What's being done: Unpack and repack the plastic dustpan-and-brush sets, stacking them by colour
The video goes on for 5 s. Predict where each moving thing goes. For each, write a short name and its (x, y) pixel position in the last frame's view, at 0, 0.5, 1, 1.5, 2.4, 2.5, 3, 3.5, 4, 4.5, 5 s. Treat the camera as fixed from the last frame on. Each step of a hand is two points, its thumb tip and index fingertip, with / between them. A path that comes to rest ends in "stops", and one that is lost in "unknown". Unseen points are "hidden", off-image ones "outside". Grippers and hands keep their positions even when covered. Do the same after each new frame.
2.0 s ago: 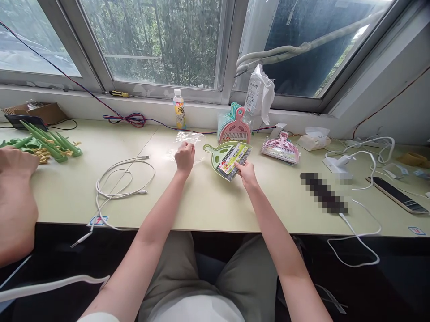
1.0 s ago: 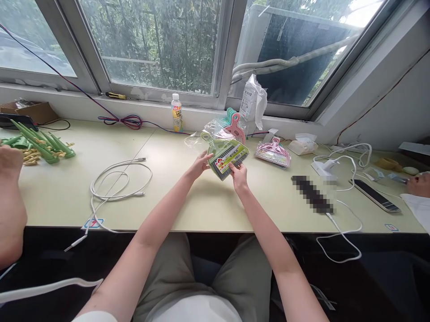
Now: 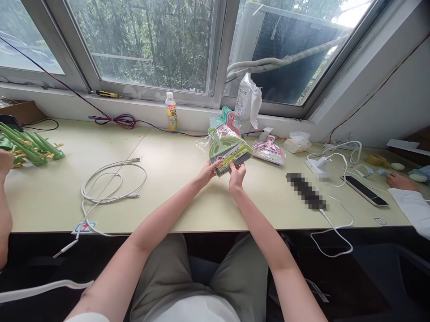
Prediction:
green dustpan-and-brush set: (229, 152) (228, 152) (226, 151) (224, 152) (221, 150) (223, 149) (224, 151) (225, 151) (223, 152) (209, 154) (215, 157)
clear plastic bag: (222, 146) (226, 147) (225, 148) (224, 150) (221, 148) (222, 148) (223, 149) (225, 150) (222, 152) (209, 154) (214, 157)
left hand: (223, 161)/(224, 159) (222, 161)/(220, 157) (221, 161)/(217, 155) (217, 160)/(213, 155) (215, 159)/(213, 151) (217, 160)/(214, 151) (220, 161)/(219, 155) (220, 162)/(219, 157) (218, 162)/(217, 155) (201, 158)/(203, 154) (208, 164)/(209, 164)
right hand: (232, 160)/(234, 159) (230, 160)/(233, 157) (232, 162)/(240, 155) (256, 160)/(257, 160) (229, 158)/(234, 158) (229, 159)/(234, 158) (229, 159)/(232, 158) (229, 160)/(231, 158) (229, 160)/(229, 162) (231, 160)/(230, 161) (236, 157)/(234, 160)

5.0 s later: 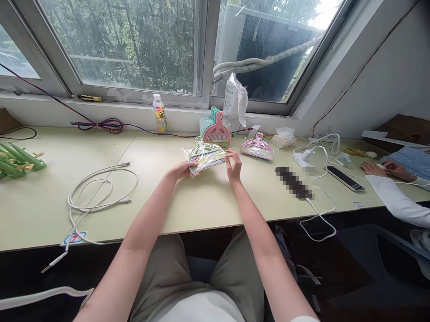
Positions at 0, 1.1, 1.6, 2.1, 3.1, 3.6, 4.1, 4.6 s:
green dustpan-and-brush set: (206, 157) (210, 155) (210, 153) (214, 154) (210, 155) (239, 154) (246, 148) (252, 143)
clear plastic bag: (205, 157) (210, 155) (210, 153) (214, 154) (210, 155) (239, 154) (246, 148) (252, 143)
left hand: (199, 164)/(201, 164) (203, 162)/(199, 152) (198, 156)/(192, 151) unknown

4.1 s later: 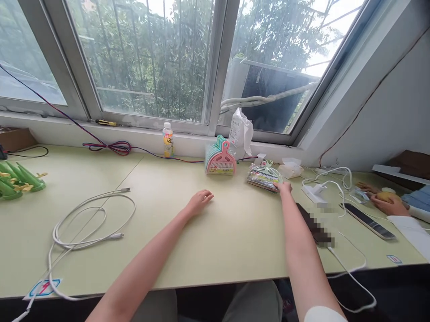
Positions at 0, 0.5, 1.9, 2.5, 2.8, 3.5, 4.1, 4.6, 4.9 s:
green dustpan-and-brush set: (254, 178) (260, 173) (266, 174) stops
clear plastic bag: (254, 178) (260, 173) (266, 174) stops
pink dustpan: (222, 161) (222, 161) (210, 185) (214, 184) (215, 186) (220, 192) (224, 186) (218, 196) (222, 201)
pink hand brush: (222, 163) (222, 163) (210, 186) (214, 183) (215, 186) (219, 192) (223, 185) (217, 197) (221, 203)
clear plastic bag: (222, 163) (222, 163) (210, 188) (215, 185) (214, 186) (202, 185) (160, 183) stops
yellow-green label card: (221, 171) (221, 171) (207, 201) (220, 190) (224, 191) (233, 196) (237, 193) (274, 211) (274, 222)
left hand: (213, 194)/(213, 198) (211, 193)/(212, 197) (201, 181)/(202, 179) (202, 182)/(206, 181) (196, 177)/(198, 181) (187, 178)/(183, 176) (212, 184)/(210, 180) (208, 183)/(210, 186) (214, 188)/(216, 193)

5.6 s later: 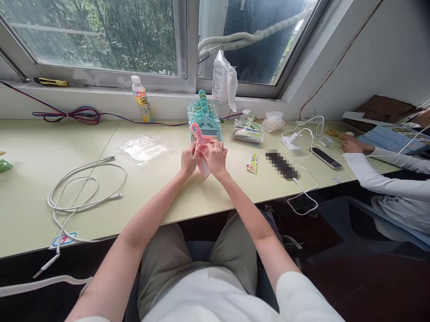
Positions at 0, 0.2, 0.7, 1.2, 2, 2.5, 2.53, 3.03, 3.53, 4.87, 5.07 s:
pink dustpan: (205, 150) (206, 150) (205, 155) (203, 153) (214, 172) (211, 173) (210, 172) (217, 171) (217, 170) (201, 151) (199, 149)
pink hand brush: (204, 156) (205, 157) (205, 159) (244, 155) (241, 161) (210, 172) (209, 171) (213, 171) (214, 171) (200, 153) (198, 151)
yellow-green label card: (253, 163) (253, 163) (253, 163) (253, 163) (253, 163) (253, 163) (253, 163) (253, 163) (253, 163) (212, 202) (238, 119)
left hand: (199, 145)/(201, 142) (199, 144)/(200, 141) (198, 145)/(203, 143) (188, 143)/(191, 151) (200, 158)/(194, 169) (192, 160)/(195, 150) (193, 160)/(196, 150) (196, 159)/(202, 158) (196, 161)/(204, 160) (196, 151)/(195, 144) (192, 146)/(191, 141)
right hand: (202, 150)/(204, 148) (202, 149)/(204, 146) (203, 149)/(205, 149) (240, 146)/(239, 148) (235, 153)/(236, 152) (206, 162)/(209, 162) (206, 162)/(209, 162) (211, 160)/(207, 155) (210, 162)/(204, 151) (226, 197)/(216, 195) (250, 123)/(246, 114)

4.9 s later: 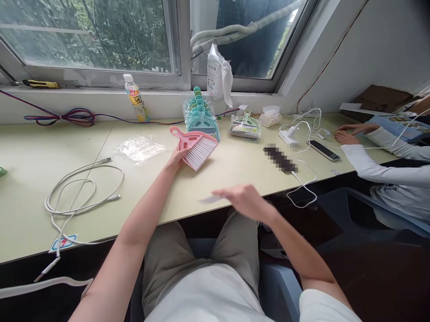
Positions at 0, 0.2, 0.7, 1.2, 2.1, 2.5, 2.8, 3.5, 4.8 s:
pink dustpan: (198, 148) (195, 147) (187, 137) (191, 141) (192, 146) (191, 151) (190, 149) (191, 139) (194, 144)
pink hand brush: (197, 150) (195, 148) (187, 138) (191, 142) (192, 146) (191, 151) (190, 149) (191, 139) (194, 144)
clear plastic bag: (140, 148) (140, 148) (140, 148) (140, 148) (146, 150) (151, 141) (157, 128) (152, 115) (144, 120)
yellow-green label card: (210, 199) (234, 114) (196, 137) (197, 145) (197, 149) (196, 153) (195, 151) (197, 143) (200, 146)
left hand: (193, 149)/(191, 141) (188, 144)/(188, 138) (190, 145)/(189, 140) (191, 150)/(186, 136) (165, 152)/(168, 150) (159, 151)/(161, 151) (164, 140)/(168, 141) (162, 132)/(163, 129) (152, 135)/(157, 130)
right hand: (225, 193)/(214, 191) (245, 117)/(241, 108) (179, 151)/(190, 139) (199, 142)/(202, 138) (199, 149)/(201, 144) (197, 153)/(199, 149) (197, 151)/(198, 147) (197, 144)/(200, 141) (201, 147)/(204, 142)

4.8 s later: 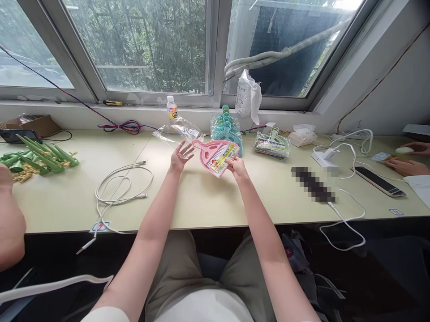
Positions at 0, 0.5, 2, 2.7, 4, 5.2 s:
pink dustpan: (218, 156) (218, 154) (219, 150) (221, 151) (224, 147) (209, 149)
pink hand brush: (218, 156) (218, 154) (219, 150) (221, 151) (224, 147) (209, 149)
clear plastic bag: (177, 131) (190, 134) (202, 134) (217, 142) (224, 146) (209, 150)
yellow-green label card: (222, 159) (223, 157) (224, 155) (226, 156) (227, 154) (212, 153)
left hand: (182, 144)/(186, 140) (195, 151)/(195, 144) (209, 169)/(214, 158) (213, 157)/(217, 155) (220, 158)/(219, 152) (202, 155)/(204, 152)

